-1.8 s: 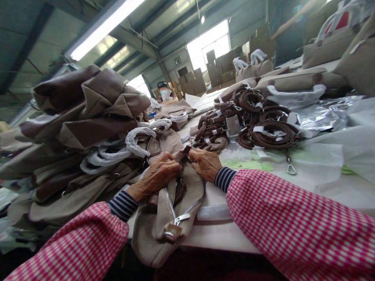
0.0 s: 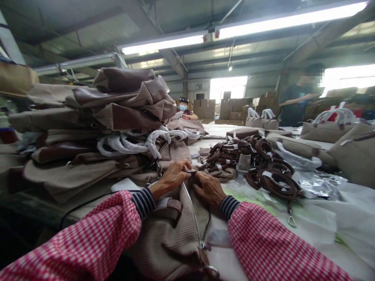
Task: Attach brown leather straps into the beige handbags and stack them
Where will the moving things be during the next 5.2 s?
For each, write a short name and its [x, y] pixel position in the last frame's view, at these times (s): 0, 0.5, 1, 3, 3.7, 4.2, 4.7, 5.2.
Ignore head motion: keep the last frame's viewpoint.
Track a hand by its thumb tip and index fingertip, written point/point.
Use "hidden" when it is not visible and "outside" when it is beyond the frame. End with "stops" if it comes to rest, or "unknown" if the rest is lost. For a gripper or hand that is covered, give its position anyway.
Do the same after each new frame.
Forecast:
beige corduroy handbag: [176, 230] [179, 218] [192, 215] hidden [199, 124] stops
beige corduroy handbag: [177, 153] [177, 153] [177, 153] [177, 153] [178, 158] [184, 141] [202, 145] [215, 153]
left hand: [188, 176]/[191, 171] [196, 175]/[196, 172] [208, 176]/[209, 174] [193, 188]/[192, 178] [195, 182]/[194, 172] [186, 172]/[188, 161] [168, 159]/[166, 150] [167, 154]/[174, 152]
right hand: [194, 184]/[194, 180] [196, 182]/[193, 181] [206, 179]/[200, 179] unknown

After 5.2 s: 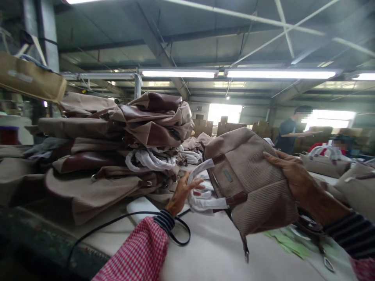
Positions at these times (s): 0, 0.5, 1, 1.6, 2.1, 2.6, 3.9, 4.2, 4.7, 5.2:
beige corduroy handbag: [249, 181] [254, 202] [203, 224] [209, 227] [207, 223] [202, 230] [219, 257] [212, 254] [211, 258] [206, 268]
left hand: [200, 177]/[200, 174] [223, 195]/[216, 194] unknown
right hand: [262, 155]/[260, 150] [265, 168]/[259, 165] [211, 188]/[209, 189] [299, 239]/[298, 248] [242, 256]/[223, 229] [229, 253]/[227, 251] [247, 246]/[232, 240] [245, 252]/[239, 247] [246, 251]/[240, 246] [241, 233]/[239, 234]

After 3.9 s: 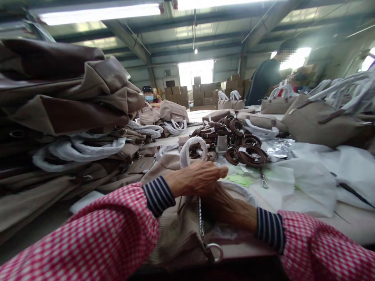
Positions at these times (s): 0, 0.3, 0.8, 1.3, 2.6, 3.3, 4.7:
beige corduroy handbag: [179, 215] [175, 213] [174, 216] [169, 225] [175, 230] [177, 228] [169, 233]
left hand: [211, 180]/[216, 183] [200, 184]/[202, 186] [193, 182]/[195, 184] [189, 189]/[186, 192] [179, 180]/[185, 179] [180, 181]/[185, 177] [196, 189]/[189, 196]
right hand: [202, 197]/[191, 196] [201, 202]/[196, 200] [201, 201]/[196, 200] [198, 188]/[198, 189] [185, 185]/[185, 185] [188, 177]/[187, 177] [202, 205]/[199, 206]

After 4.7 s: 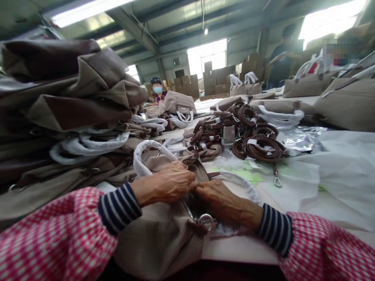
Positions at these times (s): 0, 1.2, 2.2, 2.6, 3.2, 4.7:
beige corduroy handbag: [164, 226] [173, 207] [179, 203] [178, 205] [173, 215] [184, 205]
small green tag: hidden hidden hidden [246, 170] [192, 184] hidden
left hand: [193, 184]/[186, 191] [182, 188]/[186, 193] [180, 190]/[182, 198] [180, 192]/[182, 200] [183, 190]/[183, 199] [191, 189]/[191, 197]
right hand: [201, 200]/[198, 202] [197, 194]/[191, 193] [244, 172]/[247, 177] [245, 168]/[249, 176] [191, 182]/[195, 186] [202, 193]/[194, 192]

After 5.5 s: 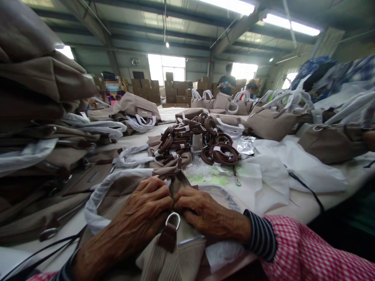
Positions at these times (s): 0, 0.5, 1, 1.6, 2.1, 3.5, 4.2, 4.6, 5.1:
beige corduroy handbag: [161, 234] [161, 232] [160, 234] [152, 251] [155, 245] [147, 265] outside [138, 271] [164, 265]
left hand: [170, 211]/[171, 218] [168, 215]/[166, 221] [168, 212]/[171, 219] [173, 212]/[165, 220] [170, 211]/[166, 219] [172, 212]/[169, 214] [170, 213]/[166, 218] [149, 205]/[171, 180] [162, 202]/[187, 204]
right hand: [185, 214]/[173, 219] [207, 171]/[201, 173] [194, 176]/[197, 179] [228, 209]/[231, 216] [203, 177]/[210, 183] [179, 218]/[181, 219] [182, 214]/[181, 220] [174, 196]/[173, 200] [198, 193]/[197, 199]

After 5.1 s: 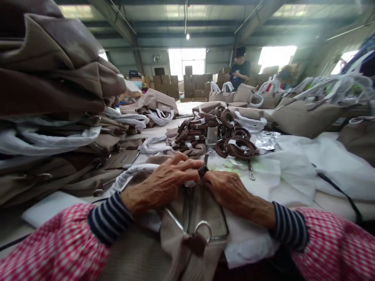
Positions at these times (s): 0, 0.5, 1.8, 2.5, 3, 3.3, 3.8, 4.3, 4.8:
beige corduroy handbag: [176, 230] [178, 228] [184, 223] [186, 203] [185, 223] [186, 225] [185, 224] [185, 220] [186, 199]
left hand: [176, 182]/[197, 187] [192, 172]/[189, 176] [192, 171]/[193, 172] [192, 164]/[192, 169] [193, 165]/[192, 169] [193, 164]/[191, 168] [194, 165]/[192, 169] [188, 172]/[193, 173] [192, 165]/[191, 171]
right hand: [209, 180]/[208, 186] [206, 176]/[204, 180] [206, 174]/[208, 180] [208, 180]/[208, 183] [208, 178]/[208, 184] [206, 177]/[207, 183] [198, 171]/[194, 173] [197, 173]/[195, 176] [199, 169]/[196, 170]

